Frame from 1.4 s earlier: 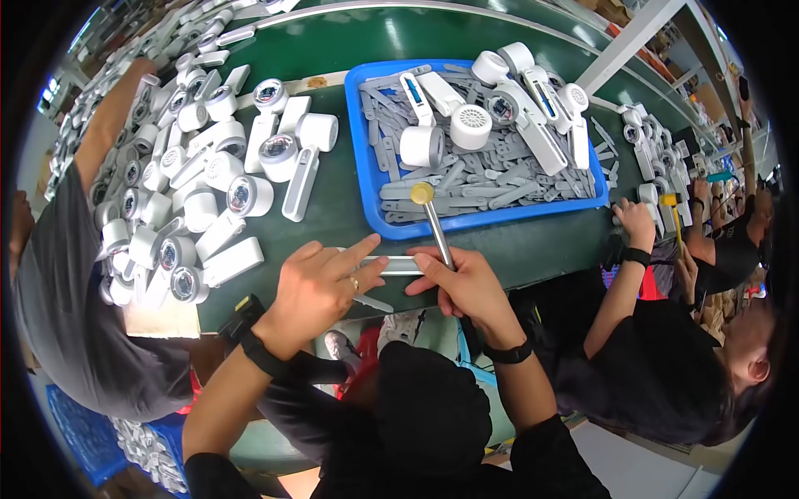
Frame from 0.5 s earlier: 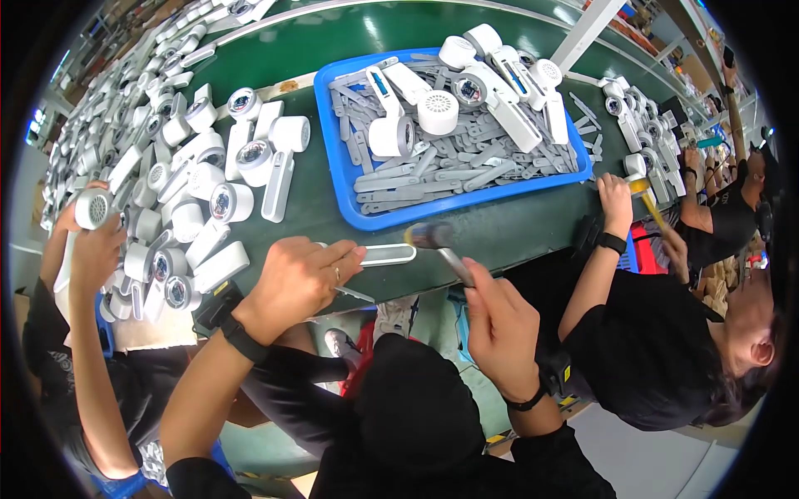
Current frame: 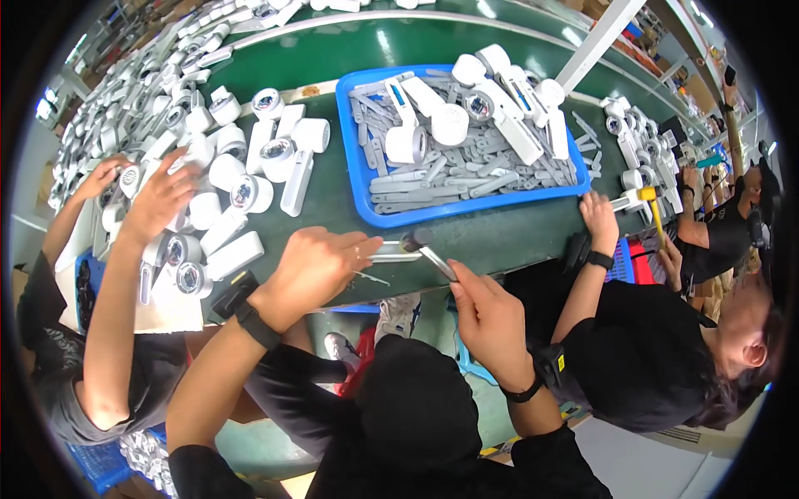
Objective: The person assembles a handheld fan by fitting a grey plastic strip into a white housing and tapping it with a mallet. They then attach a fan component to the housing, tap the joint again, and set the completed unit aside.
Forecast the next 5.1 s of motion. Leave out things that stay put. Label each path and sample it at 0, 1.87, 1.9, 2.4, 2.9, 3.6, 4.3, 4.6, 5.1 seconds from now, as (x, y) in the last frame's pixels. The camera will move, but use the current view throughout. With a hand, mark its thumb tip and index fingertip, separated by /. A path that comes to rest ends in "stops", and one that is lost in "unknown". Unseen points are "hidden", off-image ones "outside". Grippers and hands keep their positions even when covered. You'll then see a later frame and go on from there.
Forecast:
mallet with yellow and black head: (441, 264) (390, 240) (392, 244) (382, 256) (372, 250) (417, 239) (414, 236) (434, 245) (423, 226)
white handheld fan: (377, 251) (334, 243) (336, 244) (344, 245) (354, 239) (355, 262) (334, 258) (341, 251) (350, 251)
grey plastic strip: (391, 249) (333, 265) (335, 266) (350, 268) (367, 258) hidden hidden hidden hidden
grey plastic strip: hidden (337, 303) (339, 305) (359, 301) (353, 306) (313, 271) (353, 265) (392, 287) (373, 251)
left hand: (366, 261)/(374, 247) (347, 298)/(314, 265) (348, 299)/(314, 267) (366, 297)/(338, 273) (365, 305)/(358, 282) (335, 283)/(318, 249) (339, 252)/(371, 226) (375, 278)/(383, 239) (354, 273)/(347, 232)
right hand: (459, 289)/(455, 265) (392, 267)/(391, 245) (390, 269)/(391, 248) (405, 271)/(397, 253) (370, 283)/(375, 251) (407, 268)/(409, 240) (400, 271)/(387, 266) (400, 285)/(395, 273) (404, 249)/(397, 240)

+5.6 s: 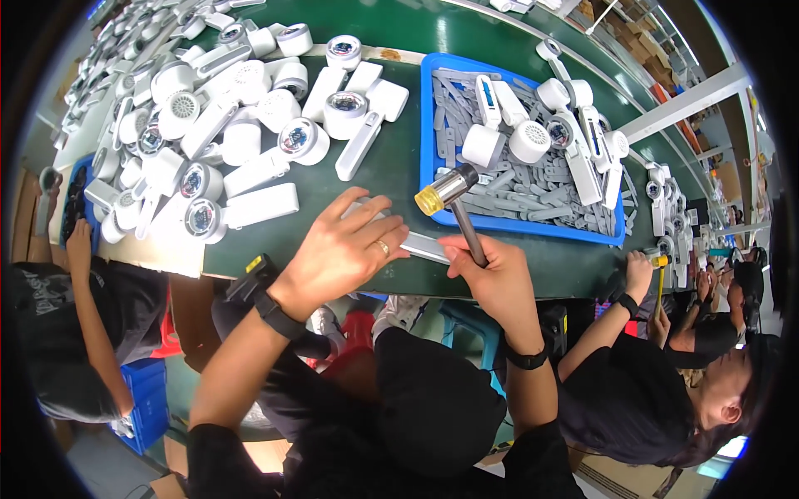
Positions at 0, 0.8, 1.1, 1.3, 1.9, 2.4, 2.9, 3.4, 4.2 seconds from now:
mallet with yellow and black head: (467, 231) (469, 233) (468, 238) (508, 266) (480, 282) (454, 268) (515, 269) (426, 237) (484, 252)
white handheld fan: (406, 240) (401, 244) (410, 243) (414, 244) (418, 244) (404, 242) (388, 235) (366, 222) (347, 194)
grey plastic strip: (424, 246) (420, 248) (429, 249) (435, 249) (435, 249) (428, 248) (382, 269) (357, 244) (330, 219)
left hand: (400, 253)/(403, 230) (392, 254)/(401, 229) (413, 259)/(424, 247) (414, 255)/(420, 244) (411, 254)/(424, 241) (407, 253)/(425, 162) (370, 248)/(392, 253) (355, 274)/(354, 246) (324, 246)/(318, 221)
right hand: (449, 250)/(443, 239) (445, 245)/(432, 247) (448, 250)/(435, 248) (506, 293)/(512, 263) (484, 310)/(492, 279) (473, 302)/(474, 269) (516, 296)/(519, 270) (446, 263)/(441, 231) (479, 271)/(471, 249)

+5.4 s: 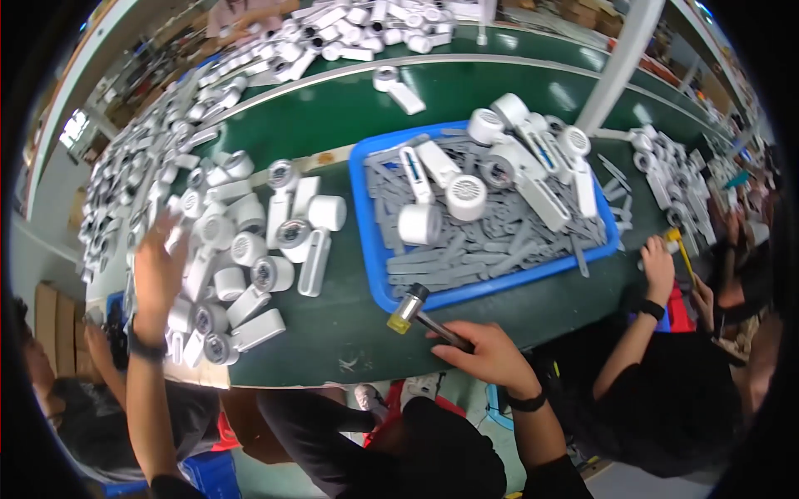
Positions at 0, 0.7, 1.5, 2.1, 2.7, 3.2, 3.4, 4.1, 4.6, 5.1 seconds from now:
mallet with yellow and black head: (437, 328) (512, 296) (508, 302) (531, 283) (534, 283) (491, 302) (488, 294) (523, 307) (524, 326) (488, 336)
white handheld fan: (421, 195) (407, 226) (384, 340) stops
grey plastic strip: hidden hidden hidden hidden (435, 254) (432, 297) (421, 298) (459, 307) (462, 356) (416, 356)
grey plastic strip: hidden hidden hidden hidden hidden (384, 277) (374, 299) (385, 356) (431, 368) (338, 393)
left hand: (182, 233)/(176, 215) (378, 264)/(378, 209) (348, 341)/(354, 300) (411, 266)/(414, 261) (425, 266)/(422, 251) (415, 294)/(414, 296) (393, 308)/(398, 309) (387, 370)/(390, 365) (449, 374)/(461, 374) (325, 368)/(320, 325)
right hand: (440, 348)/(434, 331) (494, 317)/(484, 313) (479, 308)/(475, 286) (501, 296)/(487, 289) (504, 292)/(489, 286) (459, 312)/(444, 302) (451, 310)/(445, 310) (491, 319)/(480, 318) (481, 342)/(469, 325) (455, 359)/(448, 350)

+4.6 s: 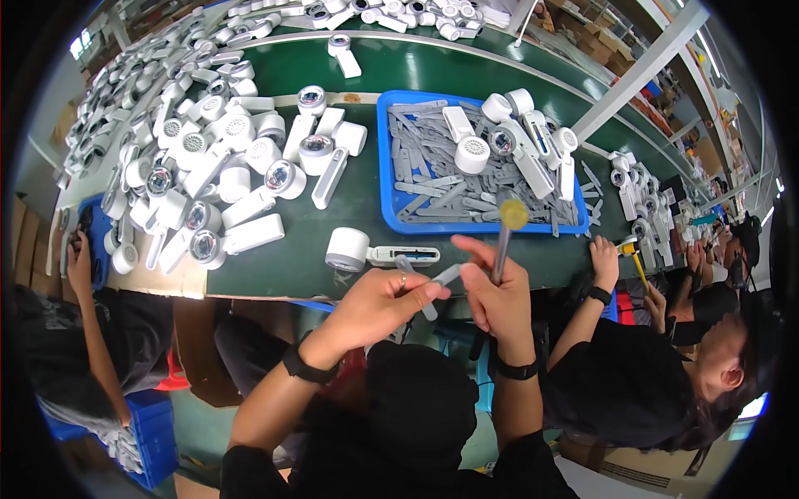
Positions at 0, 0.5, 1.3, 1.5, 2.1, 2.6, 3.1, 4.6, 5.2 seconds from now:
mallet with yellow and black head: (502, 252) (466, 266) (445, 242) (443, 245) (440, 240) (439, 244) (420, 253) (445, 274) (445, 267)
grey plastic strip: (446, 276) (402, 274) (392, 260) (394, 260) (399, 260) (400, 260) (395, 264) (395, 260) (394, 258)
grey plastic strip: (416, 287) (324, 303) (345, 309) (347, 308) hidden hidden hidden hidden hidden
left hand: (434, 290)/(441, 297) (318, 273)/(318, 233) (364, 280)/(361, 246) (369, 276)/(370, 249) (371, 274)/(375, 254) (377, 272)/(386, 250) (378, 276)/(389, 265) (373, 274)/(375, 249) (368, 271)/(368, 248)
right hand: (466, 262)/(453, 249) (438, 281)/(430, 274) (420, 256)/(416, 249) (421, 261)/(417, 254) (425, 250)/(411, 260) (420, 251)/(410, 257) (410, 255)/(403, 275) (457, 295)/(457, 267) (450, 287)/(450, 259)

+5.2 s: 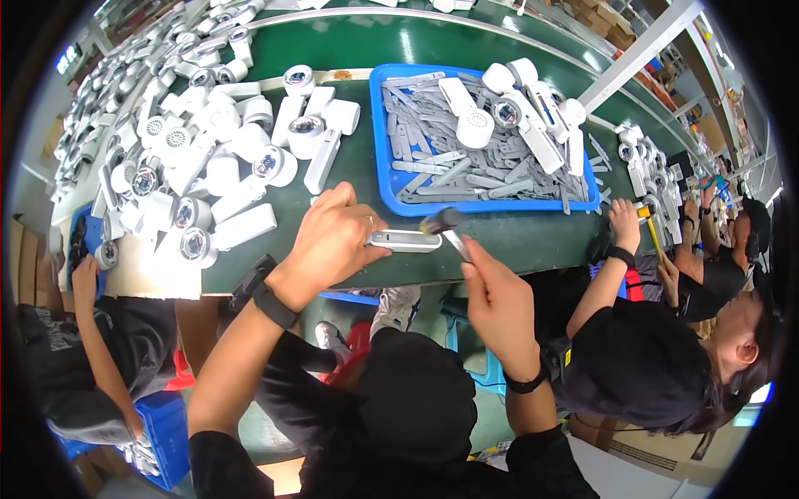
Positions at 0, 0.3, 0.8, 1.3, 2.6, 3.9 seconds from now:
mallet with yellow and black head: (461, 248) (448, 241) (442, 226) (495, 238) (442, 233) (479, 247)
grey plastic strip: hidden hidden hidden (341, 256) (398, 242) (409, 243)
left hand: (377, 252)/(377, 229) (349, 271)/(365, 207) (352, 227)/(335, 213) (317, 170)/(390, 178) (379, 251)/(375, 226) (391, 251)/(394, 240)
right hand: (466, 269)/(465, 239) (430, 258)/(444, 229) (431, 225)/(428, 262) (458, 246)/(441, 241) (427, 245)/(418, 237) (480, 262)/(471, 250)

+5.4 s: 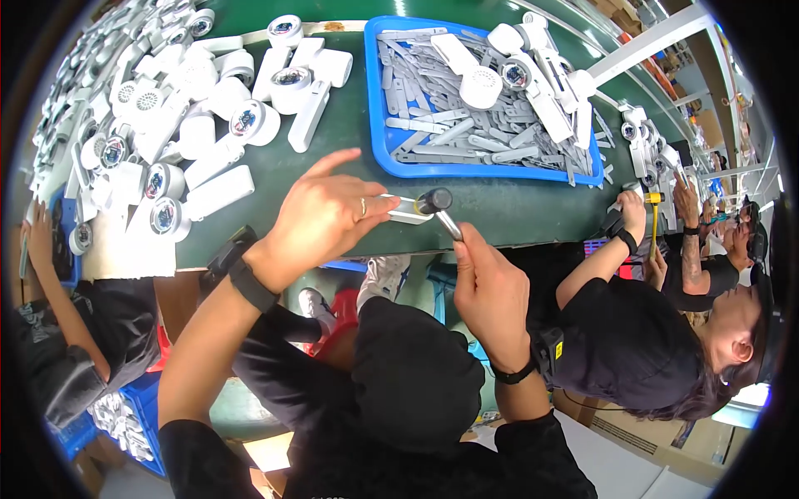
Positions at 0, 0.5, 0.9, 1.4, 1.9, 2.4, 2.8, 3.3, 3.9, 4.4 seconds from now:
mallet with yellow and black head: (452, 227) (416, 222) (451, 224) (457, 220) (483, 196) (461, 218) (477, 208) (474, 197) (487, 196) (450, 217)
white handheld fan: (383, 206) (365, 204) (365, 205) (361, 201) (317, 178) (129, 55) hidden hidden hidden hidden
white handheld fan: (469, 70) (469, 70) (469, 70) (469, 70) (469, 70) (469, 70) (469, 70) (469, 70) (483, 45) (369, 189)
grey plastic strip: (404, 207) (391, 206) (393, 209) (390, 206) (360, 171) (143, 47) hidden hidden hidden hidden
left hand: (382, 221)/(391, 206) (373, 220)/(369, 199) (371, 219)/(367, 199) (363, 222)/(368, 190) (299, 213)/(302, 154) (121, 73)/(112, 57) (130, 77)/(121, 68) (374, 61)/(405, 36) (459, 54)/(479, 32) (377, 176)/(382, 188)
right hand: (459, 247)/(462, 228) (426, 240)/(424, 221) (451, 243)/(449, 218) (460, 238)/(454, 222) (469, 209)/(461, 213) (449, 230)/(447, 230) (458, 221)/(462, 232) (466, 212)/(470, 229) (474, 207)/(476, 222) (411, 235)/(421, 208)

